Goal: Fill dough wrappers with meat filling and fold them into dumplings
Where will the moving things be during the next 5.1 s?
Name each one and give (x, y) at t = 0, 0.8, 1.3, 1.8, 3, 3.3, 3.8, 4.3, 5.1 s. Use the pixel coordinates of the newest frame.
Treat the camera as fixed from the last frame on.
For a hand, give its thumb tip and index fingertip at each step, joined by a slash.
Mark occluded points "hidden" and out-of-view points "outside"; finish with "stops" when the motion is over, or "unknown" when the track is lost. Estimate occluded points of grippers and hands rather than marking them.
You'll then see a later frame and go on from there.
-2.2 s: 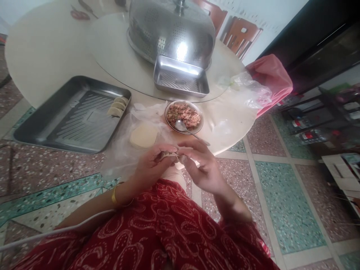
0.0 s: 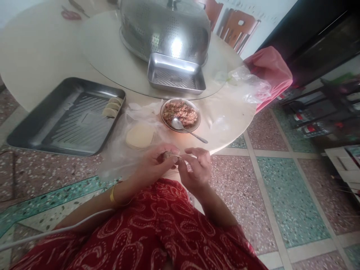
folded dumpling: (172, 157) (181, 162) (182, 161) (187, 160) hidden hidden hidden hidden (189, 176)
left hand: (178, 157)/(176, 155) (179, 163)/(184, 160) (182, 162)/(185, 160) (185, 163)/(186, 162) (195, 182)/(192, 183) (194, 183)/(196, 176) (190, 179)/(191, 177) (191, 181)/(191, 183) (186, 173)/(186, 177)
right hand: (181, 158)/(177, 157) (188, 164)/(188, 161) (190, 162)/(189, 160) (201, 157)/(192, 152) (200, 149)/(181, 148) (204, 150)/(182, 146) (201, 151)/(179, 146) (199, 154)/(175, 149) (198, 153)/(185, 150)

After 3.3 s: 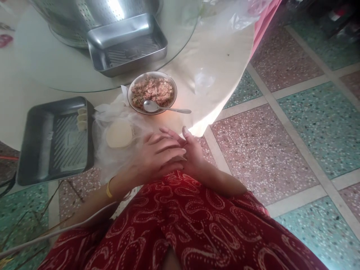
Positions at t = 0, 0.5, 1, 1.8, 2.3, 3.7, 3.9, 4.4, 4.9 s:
folded dumpling: hidden hidden hidden (174, 159) (173, 158) (175, 152) stops
left hand: (182, 163)/(183, 156) (177, 161)/(178, 158) (178, 162)/(180, 164) (169, 157)/(169, 161) (167, 158)/(164, 160) (166, 154)/(162, 156) (165, 154)/(163, 156) (163, 152)/(164, 154) (165, 153)/(167, 147)
right hand: (183, 124)/(157, 130) (181, 126)/(154, 131) (178, 131)/(154, 135) (179, 129)/(159, 133) (182, 128)/(162, 130) (194, 125)/(177, 121) (193, 126)/(177, 121) (190, 126)/(174, 121) (189, 126)/(171, 122)

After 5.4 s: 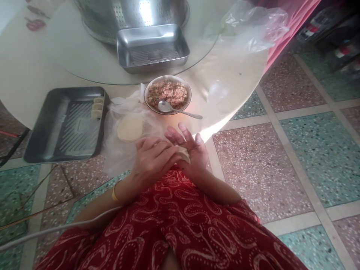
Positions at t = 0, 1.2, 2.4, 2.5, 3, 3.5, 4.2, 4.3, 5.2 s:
left hand: (178, 154)/(178, 150) (181, 159)/(179, 162) (187, 163)/(184, 166) (189, 164)/(188, 163) (182, 158)/(181, 157) (175, 152)/(176, 151) (176, 155)/(179, 146) (174, 154)/(180, 147) (180, 155)/(182, 146)

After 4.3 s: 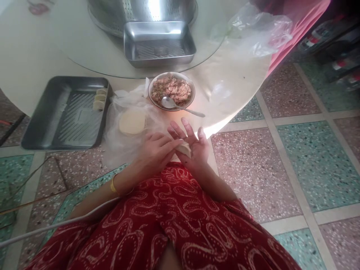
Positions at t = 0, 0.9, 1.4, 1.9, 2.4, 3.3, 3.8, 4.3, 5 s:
folded dumpling: (183, 149) (184, 151) (180, 152) (132, 133) (83, 112) (102, 112) (102, 118) (95, 115) (95, 116)
left hand: (175, 149)/(182, 143) (181, 150)/(184, 141) (178, 152)/(182, 141) (160, 152)/(171, 148) (81, 120)/(89, 114) (99, 118)/(106, 114) (96, 121)/(93, 117) (91, 116)/(90, 112) (127, 139)/(129, 137)
right hand: (198, 127)/(182, 118) (197, 127)/(180, 121) (195, 126)/(177, 121) (176, 121)/(160, 115) (175, 111)/(153, 103) (191, 105)/(183, 98) (204, 124)/(205, 119) (191, 121)/(184, 117) (159, 149)/(151, 144)

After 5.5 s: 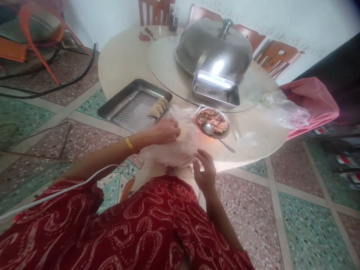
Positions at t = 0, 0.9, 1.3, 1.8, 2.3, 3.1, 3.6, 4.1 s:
round dough wrapper: (181, 133) (182, 131) (178, 127) (178, 115) (187, 132) (195, 154) (201, 151) (200, 150)
metal spoon: (217, 137) (217, 137) (217, 137) (217, 137) (217, 137) (217, 137) (216, 136) (230, 134)
left hand: (175, 138)/(175, 137) (177, 135)/(175, 137) (175, 124)/(174, 127) (168, 109)/(190, 115) unknown
right hand: (196, 161)/(193, 154) (191, 141)/(186, 137) (183, 126)/(181, 127) (184, 123)/(181, 125) (190, 139)/(185, 140) (201, 148)/(199, 147) (232, 150)/(227, 148) (240, 136)/(236, 135)

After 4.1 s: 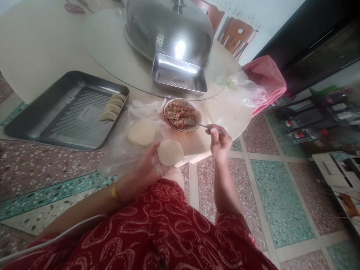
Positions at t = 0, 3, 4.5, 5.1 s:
round dough wrapper: (170, 152) (168, 152) (172, 141) (172, 143)
metal spoon: (200, 125) (196, 125) (184, 148) (187, 143)
left hand: (164, 141)/(174, 140) (162, 141)/(172, 138) (161, 131)/(173, 128) (162, 133)/(176, 130)
right hand: (209, 127)/(206, 127) (204, 124)/(198, 127) (210, 162)/(202, 159) (205, 155)/(198, 152)

